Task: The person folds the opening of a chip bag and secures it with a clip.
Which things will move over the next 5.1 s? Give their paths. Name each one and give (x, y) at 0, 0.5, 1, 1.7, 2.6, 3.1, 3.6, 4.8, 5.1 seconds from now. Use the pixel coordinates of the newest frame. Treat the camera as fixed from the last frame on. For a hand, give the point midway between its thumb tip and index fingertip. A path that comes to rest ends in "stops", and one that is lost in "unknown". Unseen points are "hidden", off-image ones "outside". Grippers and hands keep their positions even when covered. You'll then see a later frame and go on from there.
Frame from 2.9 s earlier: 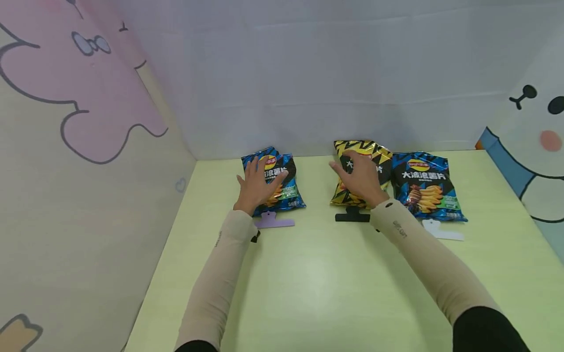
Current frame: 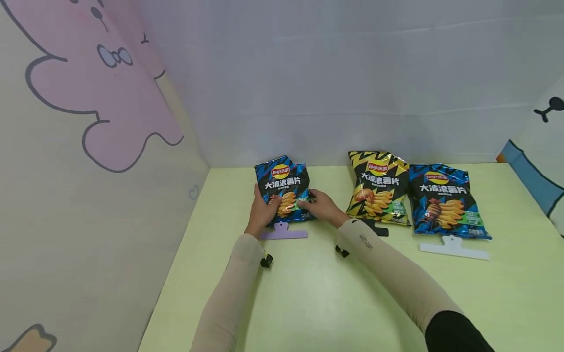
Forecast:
blue Lay's chip bag: (284, 191) (287, 190) (291, 189) (297, 186) (303, 185) (306, 187) (310, 190) (325, 200) (328, 202)
left hand: (266, 189) (269, 190) (272, 189) (277, 185) (283, 185) (288, 188) unknown
right hand: (303, 195) (305, 198) (308, 198) (314, 193) (321, 194) (323, 197) (329, 200) (345, 210) (346, 215)

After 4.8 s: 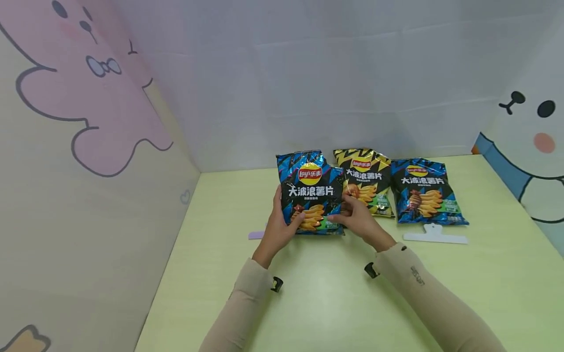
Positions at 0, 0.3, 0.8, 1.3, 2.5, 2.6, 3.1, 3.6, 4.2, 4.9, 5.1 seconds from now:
blue Lay's chip bag: (311, 195) (314, 196) (320, 201) (323, 204) (327, 216) (327, 216) (327, 218) (327, 221) stops
left hand: (291, 199) (294, 200) (298, 205) (299, 207) (303, 213) (302, 211) (308, 176) (340, 187) (336, 193) stops
right hand: (332, 205) (333, 210) (341, 212) (342, 216) (347, 228) (347, 228) (347, 231) (347, 235) (348, 238) (355, 214) (353, 213)

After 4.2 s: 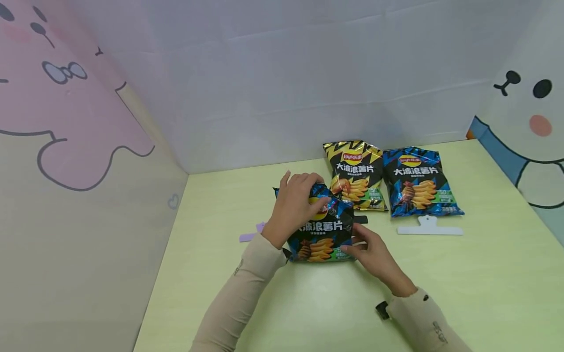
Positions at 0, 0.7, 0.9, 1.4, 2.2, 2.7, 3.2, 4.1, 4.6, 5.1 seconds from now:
blue Lay's chip bag: (318, 223) (319, 226) (318, 226) (319, 228) (320, 229) (320, 230) (320, 231) (319, 233) stops
left hand: (325, 192) (324, 194) (323, 194) (318, 196) (315, 196) (316, 197) (321, 201) (316, 202) stops
right hand: (340, 237) (346, 212) (344, 212) (348, 212) (348, 214) (348, 217) (349, 217) (348, 216) (345, 219) (342, 222)

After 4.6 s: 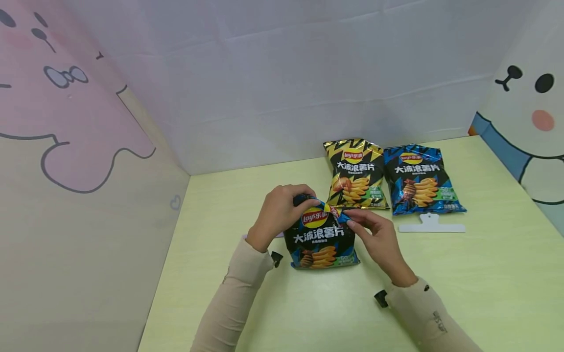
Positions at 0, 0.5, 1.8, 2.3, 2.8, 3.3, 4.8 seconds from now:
blue Lay's chip bag: (319, 234) (319, 235) (314, 237) (308, 240) (303, 243) (282, 253) (275, 257)
purple bag clip: (279, 236) (279, 236) hidden hidden hidden hidden (270, 223)
left hand: (316, 201) (317, 203) (308, 204) (303, 209) (296, 214) (273, 227) (262, 231)
right hand: (346, 217) (343, 221) (346, 212) (318, 190) (290, 198) (279, 213) (269, 224)

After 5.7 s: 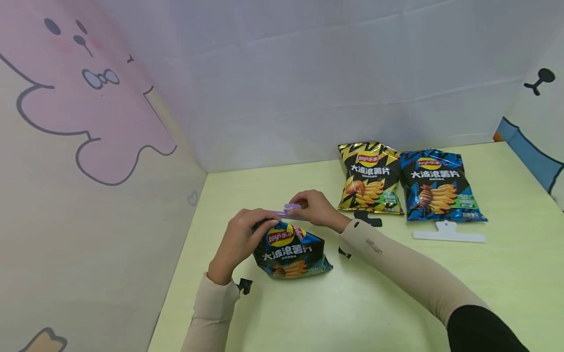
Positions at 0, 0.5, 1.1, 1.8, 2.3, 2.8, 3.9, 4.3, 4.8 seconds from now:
purple bag clip: (290, 211) (296, 204) (304, 202) (303, 210) (301, 215) (297, 217) (295, 219) (295, 218) (296, 213)
left hand: (276, 222) (276, 216) (274, 213) (269, 213) (267, 213) (265, 210) (259, 210) (259, 211) (246, 206)
right hand: (287, 209) (295, 201) (306, 197) (306, 204) (305, 209) (301, 212) (297, 213) (297, 212) (298, 207)

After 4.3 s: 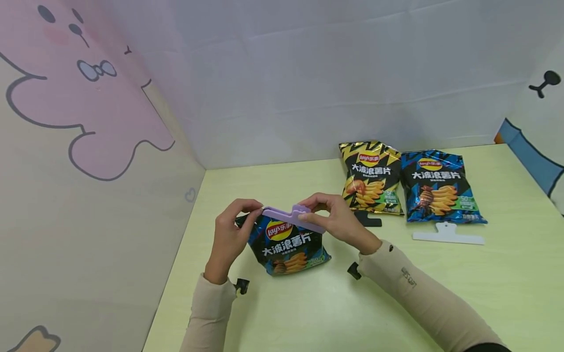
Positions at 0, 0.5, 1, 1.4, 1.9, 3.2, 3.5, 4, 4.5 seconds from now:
blue Lay's chip bag: (286, 243) (287, 240) (286, 236) (286, 234) (285, 229) (279, 193) (280, 188) (281, 185) (280, 182)
purple bag clip: (295, 217) (296, 213) (297, 209) (296, 207) (298, 203) (293, 167) (295, 162) stops
left hand: (259, 210) (246, 205) (270, 233) (285, 250) (285, 246) (270, 211) (267, 203) (265, 201) (262, 198)
right hand: (297, 212) (298, 207) (299, 203) (298, 200) (300, 197) (296, 208) (296, 203) (296, 200) (294, 197)

